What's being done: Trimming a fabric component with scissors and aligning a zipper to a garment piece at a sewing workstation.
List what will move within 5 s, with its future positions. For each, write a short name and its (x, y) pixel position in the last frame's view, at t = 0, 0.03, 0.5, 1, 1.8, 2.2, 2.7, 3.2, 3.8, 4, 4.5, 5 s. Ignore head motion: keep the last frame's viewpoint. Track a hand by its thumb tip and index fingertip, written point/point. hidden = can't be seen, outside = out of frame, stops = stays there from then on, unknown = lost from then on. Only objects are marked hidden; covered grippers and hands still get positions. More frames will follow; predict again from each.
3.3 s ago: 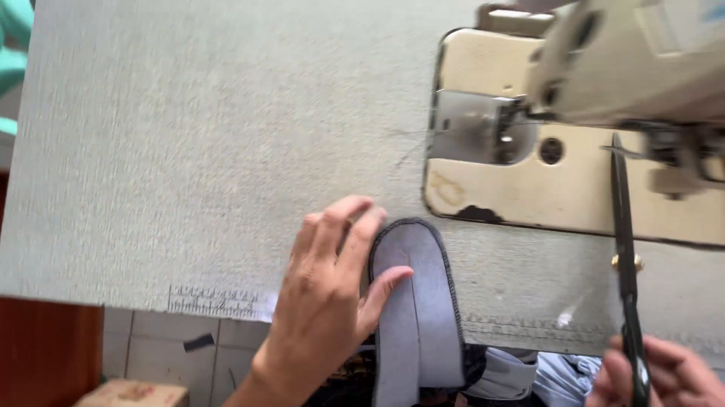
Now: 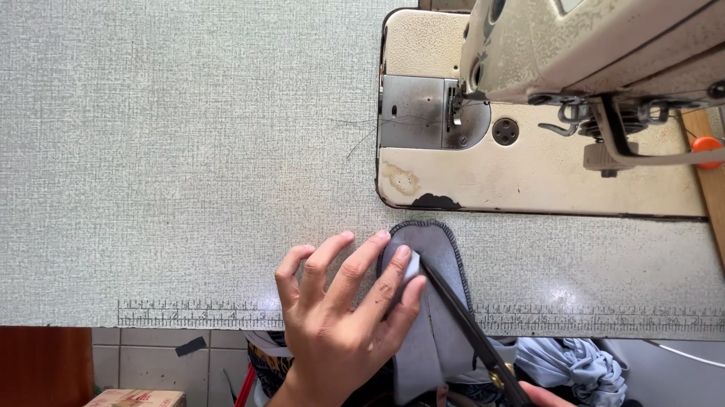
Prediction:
black tailor scissors: hidden hidden (625, 222) (639, 207) stops
grey and black slit fabric facing: (431, 311) (430, 308) (433, 336) (475, 358) (482, 380) (488, 370) outside (449, 348) (415, 322) (407, 325) (432, 248) (429, 232)
left hand: (423, 273)/(407, 256) (426, 275)/(406, 256) (404, 253)/(407, 238) (454, 309)/(452, 281) (469, 328)/(472, 290) (467, 332)/(470, 304) (448, 378)/outside (397, 306)/(419, 287) (375, 251)/(407, 228) (410, 269)/(405, 226) (445, 187)/(448, 142) (432, 176)/(448, 132)

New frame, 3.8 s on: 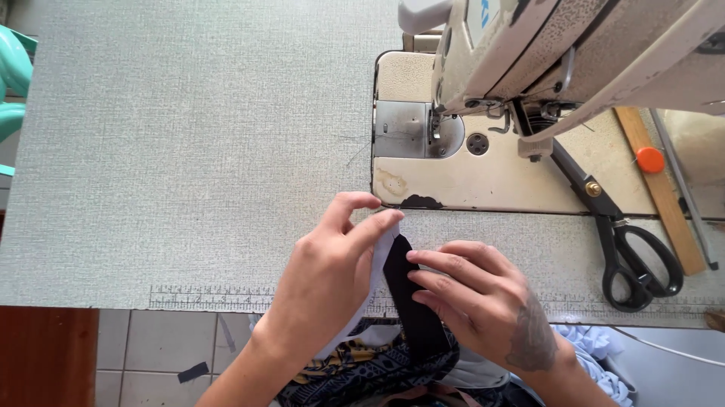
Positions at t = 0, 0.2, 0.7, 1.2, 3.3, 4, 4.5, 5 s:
grey and black slit fabric facing: (402, 283) (398, 285) (422, 224) (417, 212) (407, 189) stops
patterned garment panel with zipper: (362, 367) (362, 367) (362, 367) (362, 367) (126, 397) (67, 399) outside (61, 345)
left hand: (371, 235)/(396, 215) (400, 250)/(396, 214) (427, 184)/(428, 147) (417, 175)/(428, 140) outside unknown
right hand: (418, 293)/(411, 277) (420, 287)/(411, 268) (439, 224)/(435, 194) (444, 211)/(441, 181) (376, 387)/(374, 374) outside outside/(250, 304) outside

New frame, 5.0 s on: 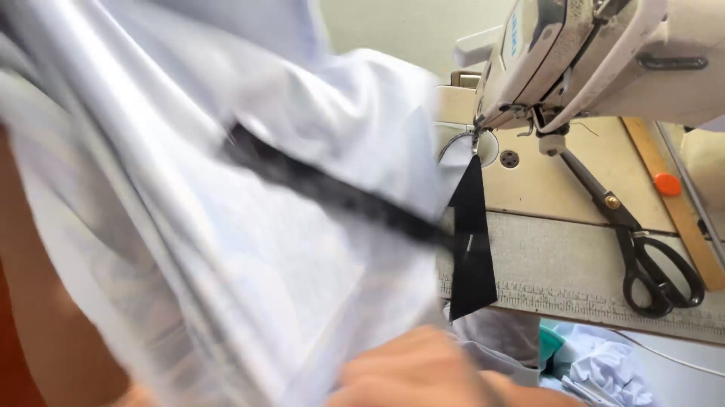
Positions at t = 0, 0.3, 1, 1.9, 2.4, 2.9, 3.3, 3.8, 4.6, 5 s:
patterned garment panel with zipper: (249, 203) (349, 184) (330, 189) (284, 134) (319, 148) (367, 150) (361, 152) stops
right hand: outside (323, 308)/(322, 301) (343, 279)/(355, 267) (300, 188)/(289, 174) (393, 178)/(394, 189) (465, 224)/(464, 206) (463, 241)/(462, 212) (468, 228)/(474, 202) (468, 225)/(472, 195) (470, 223)/(470, 192)

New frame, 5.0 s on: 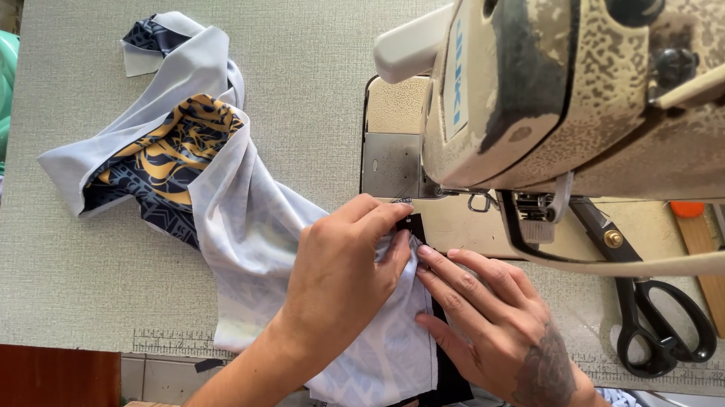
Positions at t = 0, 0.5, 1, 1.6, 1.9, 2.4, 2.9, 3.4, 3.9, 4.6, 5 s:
left hand: (402, 230)/(410, 211) (405, 237)/(411, 229) (405, 229)/(409, 223) (400, 226)/(407, 227) (398, 227)/(401, 228) (401, 253)/(407, 250) (401, 224)/(405, 208) (397, 238)/(412, 223) (406, 240)/(414, 232) (409, 231)/(418, 211) (407, 236)/(411, 229)
right hand: (419, 316)/(420, 269) (424, 316)/(424, 275) (430, 335)/(444, 341) (431, 313)/(439, 291) (428, 315)/(421, 276) (423, 315)/(420, 274) (423, 313)/(416, 275) (422, 314)/(422, 273) (424, 315)/(424, 272) (423, 314)/(425, 268) (422, 314)/(423, 264)

